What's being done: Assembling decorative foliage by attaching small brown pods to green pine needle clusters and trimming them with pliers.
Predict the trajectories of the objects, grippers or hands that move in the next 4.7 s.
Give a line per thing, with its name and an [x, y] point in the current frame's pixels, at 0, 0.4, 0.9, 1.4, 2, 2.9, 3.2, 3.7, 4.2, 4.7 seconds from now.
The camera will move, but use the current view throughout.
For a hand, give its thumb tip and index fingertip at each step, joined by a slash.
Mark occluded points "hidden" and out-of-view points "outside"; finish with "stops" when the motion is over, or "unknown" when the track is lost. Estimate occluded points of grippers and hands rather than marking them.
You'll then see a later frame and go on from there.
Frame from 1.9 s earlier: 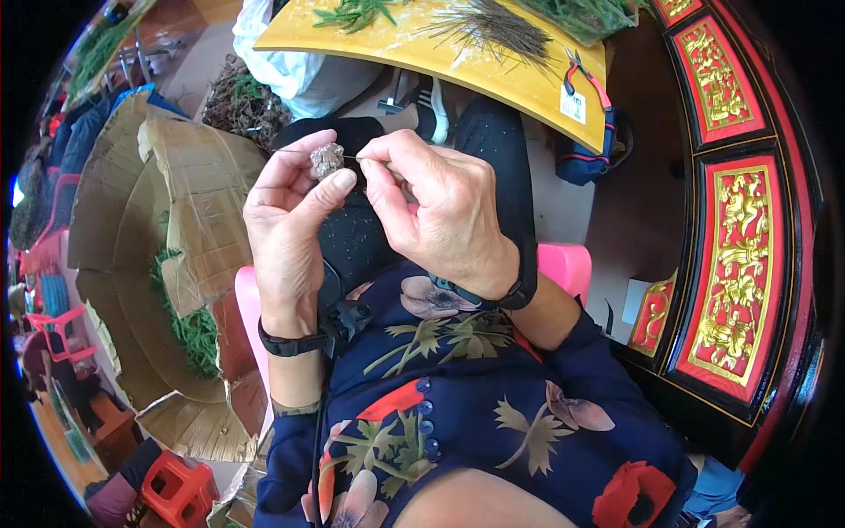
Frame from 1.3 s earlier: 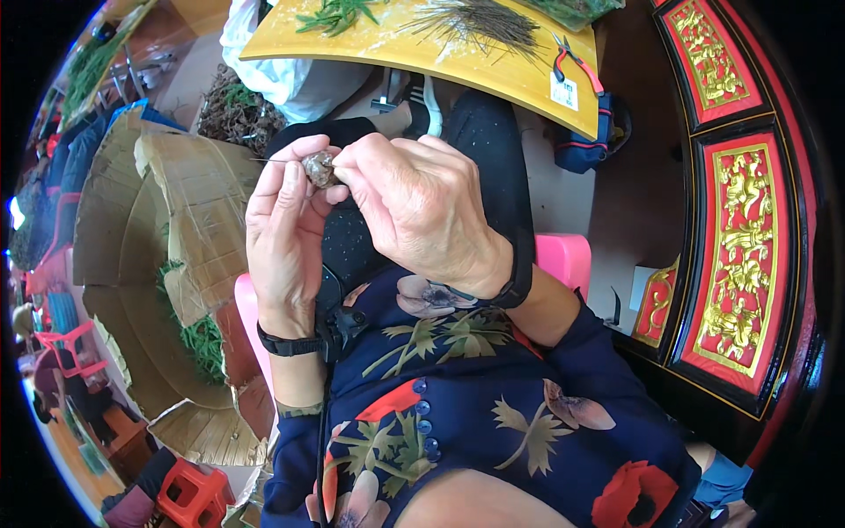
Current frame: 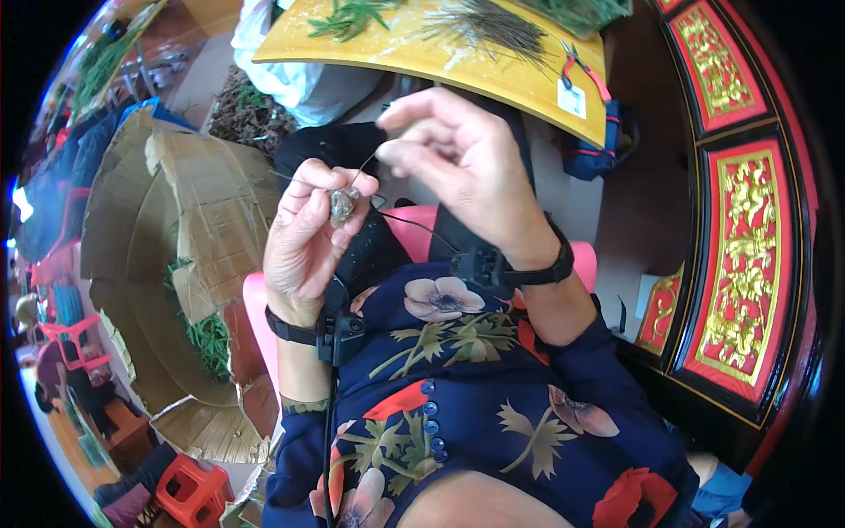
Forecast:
small brown pine cone: [342, 206] [354, 190] [400, 172] [372, 185] [359, 196] [339, 185] [330, 186] [327, 180] [341, 177] [338, 172]
thin brown wire: [362, 168] [312, 170] hidden hidden [348, 159] [345, 151] [333, 152] [329, 164] [344, 162] [354, 160]
left hand: [311, 196]/[334, 181] [331, 182]/[346, 167] [373, 177]/[384, 164] [350, 189]/[354, 175] [350, 187]/[347, 143] [325, 177]/[343, 187] [320, 177]/[337, 191] [317, 173]/[345, 186] [320, 173]/[354, 174] [338, 167]/[351, 169]
right hand: [389, 154]/[382, 143] [381, 156]/[367, 160] [405, 141]/[390, 149] [389, 142]/[375, 149] [363, 159]/[356, 168] [362, 176]/[352, 163] [363, 154]/[339, 149] [359, 161]/[339, 156] [368, 160]/[353, 152] [366, 154]/[359, 142]

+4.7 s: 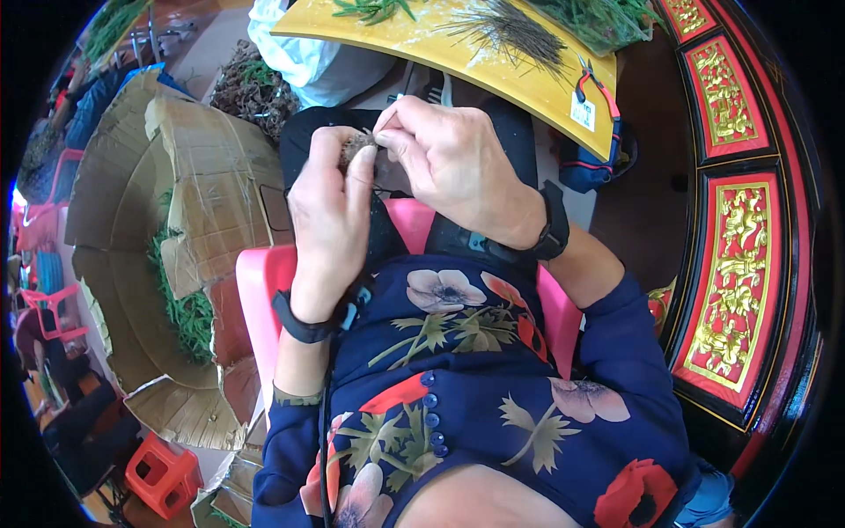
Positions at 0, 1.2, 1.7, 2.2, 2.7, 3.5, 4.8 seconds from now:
small brown pine cone: [355, 150] [371, 152] [396, 140] [425, 117] [437, 121] [425, 124] hidden
thin brown wire: [374, 140] hidden [397, 127] hidden hidden hidden hidden
green pine sprig: [370, 9] [370, 9] [370, 9] [370, 9] outside [335, 61] [326, 146]
left hand: [356, 145]/[368, 149] [355, 141]/[379, 155] [385, 135]/[399, 147] [360, 6]/[350, 9] outside [296, 50]/[307, 38] [319, 134]/[324, 122]
right hand: [387, 135]/[381, 122] [391, 148]/[392, 134] [413, 131]/[418, 124] [449, 124]/[450, 125] [461, 126]/[465, 126] [450, 128]/[453, 131] [354, 135]/[365, 129]

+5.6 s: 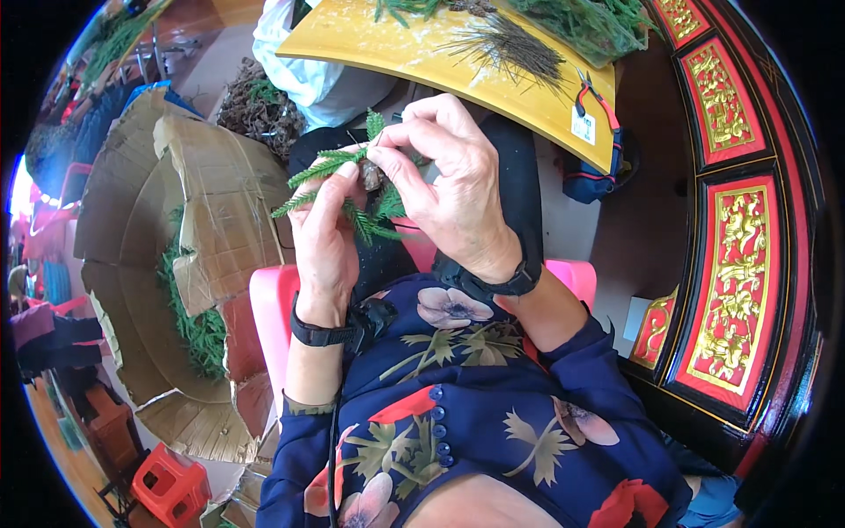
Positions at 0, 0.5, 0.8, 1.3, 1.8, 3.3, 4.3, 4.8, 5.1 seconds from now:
small brown pine cone: [371, 176] [373, 186] [374, 192] [375, 201] [365, 205] [372, 209] hidden hidden hidden
thin brown wire: [357, 141] [365, 146] [360, 153] [372, 158] [375, 155] [386, 157] hidden hidden hidden
green pine sprig: [347, 185] [358, 189] [358, 196] [374, 204] [367, 207] [368, 211] [361, 197] [352, 200] [350, 201]
left hand: [347, 172]/[353, 151] [376, 175]/[372, 161] [368, 178]/[364, 167] [363, 181]/[365, 172] [367, 175]/[370, 168] [370, 177]/[373, 180] [383, 183]/[380, 185] [381, 180]/[376, 176] [380, 179]/[372, 174]
right hand: [387, 147]/[394, 140] [390, 150]/[394, 144] [386, 157]/[383, 152] [382, 157]/[377, 156] [392, 162]/[387, 156] [398, 173]/[400, 168] [549, 76]/[573, 70] [572, 111]/[597, 114] [575, 102]/[594, 106]

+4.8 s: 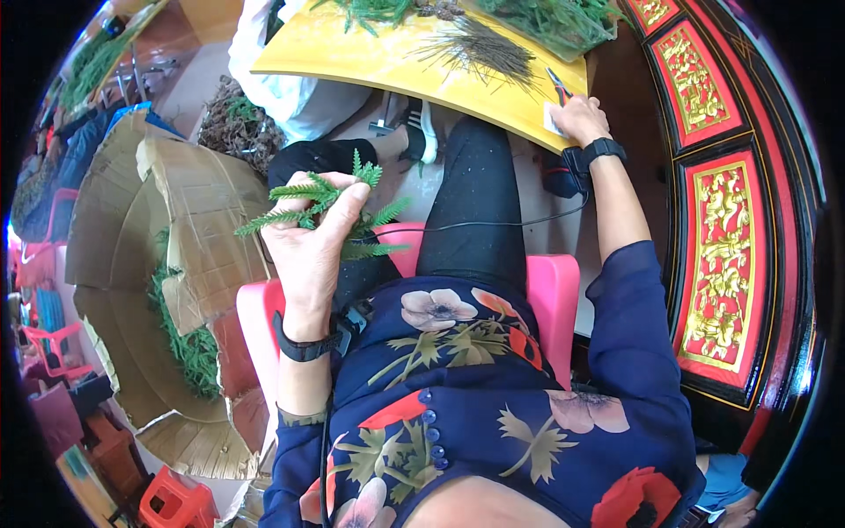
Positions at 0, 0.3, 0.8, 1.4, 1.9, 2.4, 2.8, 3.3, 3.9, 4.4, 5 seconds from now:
small brown pine cone: hidden hidden hidden [319, 227] [312, 246] [322, 250] [312, 231] [313, 245] hidden hidden hidden
green pine sprig: [330, 209] [328, 209] [317, 212] [340, 242] [336, 265] [343, 274] [333, 237] [336, 241] [325, 208] [310, 205] [303, 201]
red-handled pliers: [561, 90] [556, 84] [390, 131] [383, 157] [373, 167] [366, 171] [375, 159] [376, 161] [382, 155] [375, 172] [368, 156]
left hand: [356, 188]/[350, 183] [355, 187]/[347, 182] [334, 182]/[331, 178] [312, 184]/[330, 188] [298, 213]/[330, 231] [320, 208]/[326, 247] [318, 181]/[328, 188] [322, 194]/[326, 183] [331, 181]/[326, 169] [308, 174]/[309, 166] [297, 167]/[295, 148]
right hand: [547, 107]/[573, 107] [548, 97]/[568, 99] [353, 161]/[348, 174] [402, 170]/[382, 148] [389, 170]/[367, 152] [384, 166]/[354, 151] [404, 180]/[387, 161] [404, 158]/[386, 142] [406, 172]/[404, 159] [398, 193]/[404, 181] [388, 177]/[397, 166]

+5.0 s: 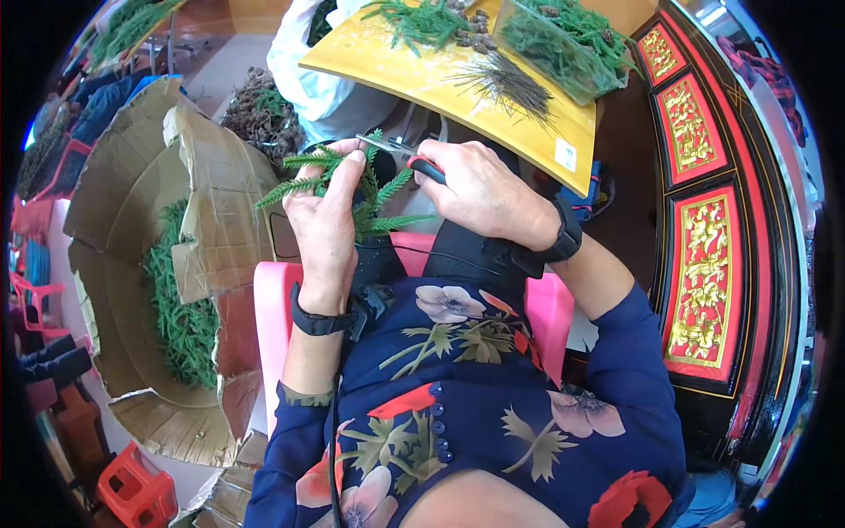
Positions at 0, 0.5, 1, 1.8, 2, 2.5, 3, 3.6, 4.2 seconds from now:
green pine sprig: [350, 185] [356, 187] [338, 175] [349, 177] [345, 180] [356, 206] [361, 208] [398, 147] [554, 38]
red-handled pliers: [409, 158] [379, 135] [391, 134] [399, 143] [394, 149] [409, 150] [412, 150] [463, 118] [587, 43]
left hand: [353, 153]/[351, 137] [348, 158]/[356, 150] [345, 149]/[339, 132] [348, 154]/[348, 140] [345, 155]/[345, 141] [360, 164]/[357, 177] [358, 162]/[361, 174] [382, 170]/[376, 149] [379, 182]/[376, 164]
right hand: [425, 180]/[432, 172] [420, 127]/[419, 109] [422, 157]/[431, 147] [423, 170]/[434, 162] [421, 174]/[434, 167] [437, 168]/[432, 154] [435, 165]/[434, 146] [468, 132]/[468, 118] [566, 54]/[579, 61]

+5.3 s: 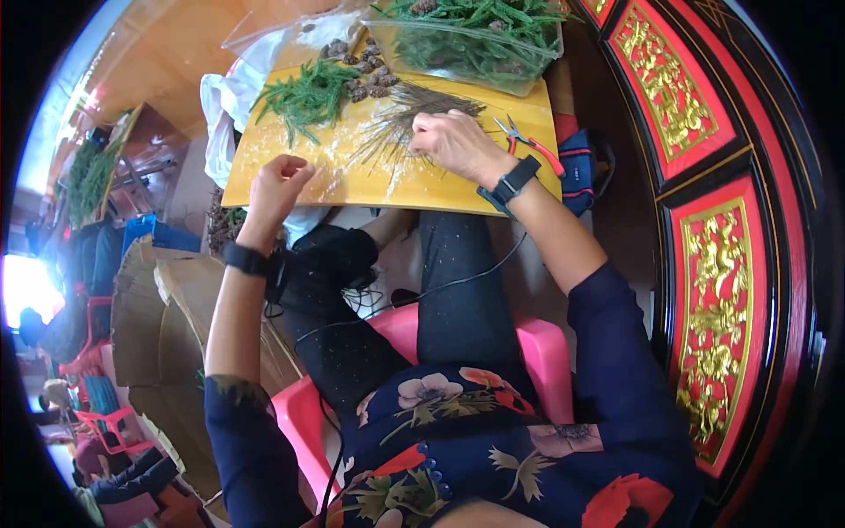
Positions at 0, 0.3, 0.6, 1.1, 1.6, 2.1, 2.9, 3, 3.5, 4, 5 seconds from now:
thin brown wire: hidden [424, 120] [448, 132] [442, 156] [405, 160] [290, 301] [292, 350] [293, 355] [300, 360] [296, 359] [306, 347]
small brown pine cone: hidden [360, 94] [345, 103] [314, 122] [328, 156] [267, 290] [290, 346] [280, 348] [289, 356] [292, 360] [313, 360]
left hand: [310, 168]/[305, 165] [356, 109]/[351, 99] [359, 97]/[355, 84] [314, 122]/[316, 116] [323, 162]/[325, 140] [266, 299]/[255, 269] [274, 354]/[269, 327] [268, 353]/[265, 326] [263, 361]/[274, 333] [262, 367]/[282, 338] [293, 363]/[310, 340]
right hand: [430, 142]/[416, 144] [437, 130]/[432, 127] [458, 126]/[465, 123] [461, 154]/[462, 152] [435, 159]/[430, 153] [301, 294]/[279, 276] [299, 352]/[273, 338] [312, 349]/[296, 343] [312, 355]/[311, 357] [312, 354]/[313, 356] [324, 342]/[324, 344]

